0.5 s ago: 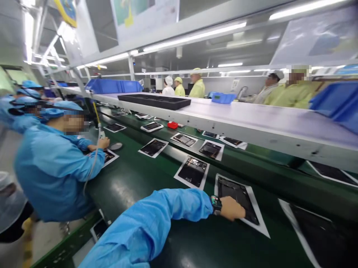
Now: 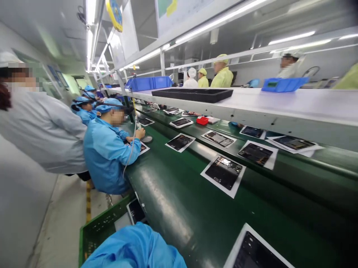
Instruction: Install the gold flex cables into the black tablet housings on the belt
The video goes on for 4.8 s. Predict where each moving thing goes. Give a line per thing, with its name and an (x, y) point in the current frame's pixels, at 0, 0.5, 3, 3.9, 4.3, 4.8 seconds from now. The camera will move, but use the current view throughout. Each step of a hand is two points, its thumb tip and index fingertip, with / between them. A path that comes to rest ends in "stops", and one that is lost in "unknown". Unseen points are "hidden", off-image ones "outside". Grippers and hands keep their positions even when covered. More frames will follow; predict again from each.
black tablet housing on white sheet: (280, 243) outside (248, 241) outside stops
gold flex cable: hidden outside hidden (246, 248) stops

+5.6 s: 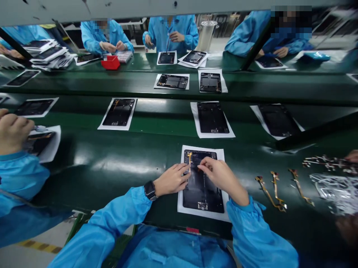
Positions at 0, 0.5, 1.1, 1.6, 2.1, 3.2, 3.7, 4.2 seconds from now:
black tablet housing on white sheet: (202, 181) (202, 181) (202, 181) (202, 181) (202, 181) (202, 183) (202, 168) (211, 112)
gold flex cable: (190, 164) (181, 167) (174, 166) (176, 164) (178, 164) (186, 170) (193, 154) (199, 105)
gold flex cable: (267, 193) (267, 193) (267, 193) (267, 193) (267, 193) (267, 193) (267, 193) (258, 187)
left hand: (187, 182)/(191, 174) (184, 191)/(188, 181) (183, 192)/(187, 181) (183, 191)/(187, 180) (183, 191)/(188, 180) (190, 151)/(189, 147) (193, 138)/(192, 138) (205, 96)/(203, 92)
right hand: (200, 164)/(199, 167) (194, 175)/(191, 175) (191, 175)/(188, 174) (190, 176)/(187, 175) (189, 175)/(185, 174) (218, 164)/(216, 169) unknown

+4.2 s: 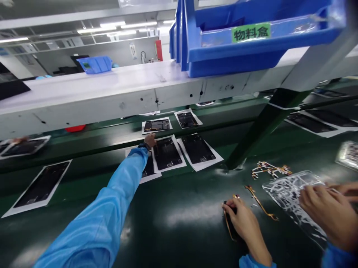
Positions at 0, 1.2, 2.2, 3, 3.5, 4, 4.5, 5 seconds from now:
black tablet housing on white sheet: (167, 153) (112, 176) stops
black tablet housing on white sheet: (147, 165) (127, 194) (175, 258) stops
gold flex cable: (154, 151) (97, 176) stops
gold flex cable: (228, 223) hidden (161, 241) (158, 224) stops
left hand: (160, 140)/(158, 137) (132, 219)/(135, 212) (158, 256)/(160, 238) (154, 245)/(159, 237) (154, 247)/(159, 240) (155, 249)/(160, 244) (156, 251)/(161, 244) (157, 251)/(161, 245)

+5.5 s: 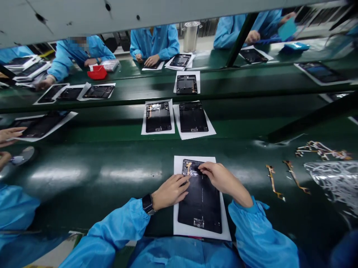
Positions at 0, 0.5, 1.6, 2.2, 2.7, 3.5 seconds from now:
gold flex cable: (189, 171) (175, 180) (149, 184) (152, 181) (153, 186) (154, 186)
left hand: (187, 193)/(190, 185) (182, 193)/(186, 184) (182, 195)/(183, 180) stops
right hand: (206, 169)/(198, 170) (198, 189)/(194, 187) (187, 191)/(185, 190) (185, 188)/(184, 190) stops

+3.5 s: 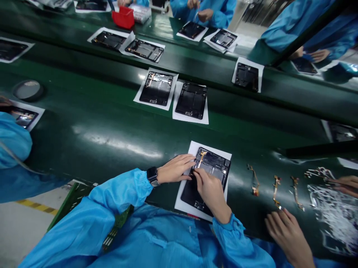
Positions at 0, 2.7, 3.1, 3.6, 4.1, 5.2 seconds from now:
black tablet housing on white sheet: (191, 100) (204, 182) (207, 187) (202, 183) stops
gold flex cable: (200, 161) (180, 86) stops
gold flex cable: (254, 179) hidden (292, 221) (275, 211) (229, 181) (195, 159)
left hand: (192, 180)/(198, 165) (204, 218)/(202, 215) (209, 150)/(207, 148) (203, 147)/(200, 147) (219, 188)/(219, 167) (192, 170)/(193, 170)

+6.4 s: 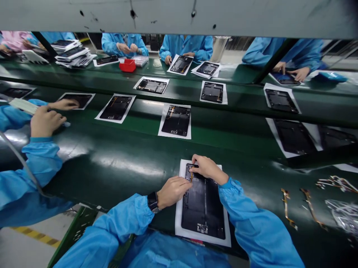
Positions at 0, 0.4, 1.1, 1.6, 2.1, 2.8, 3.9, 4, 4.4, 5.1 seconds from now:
left hand: (188, 187)/(193, 186) (187, 186)/(192, 184) (191, 191)/(194, 189) (191, 192)/(193, 190) (191, 192)/(193, 190) (195, 195)/(194, 189) (184, 193)/(191, 181) (185, 196)/(191, 181) (185, 200)/(190, 182) (185, 200)/(190, 182)
right hand: (191, 170)/(193, 164) (191, 169)/(193, 164) (191, 168)/(198, 163) (191, 167)/(198, 163) (191, 167)/(199, 163) (193, 166)/(198, 163) (195, 193)/(193, 193) (194, 194)/(191, 193) stops

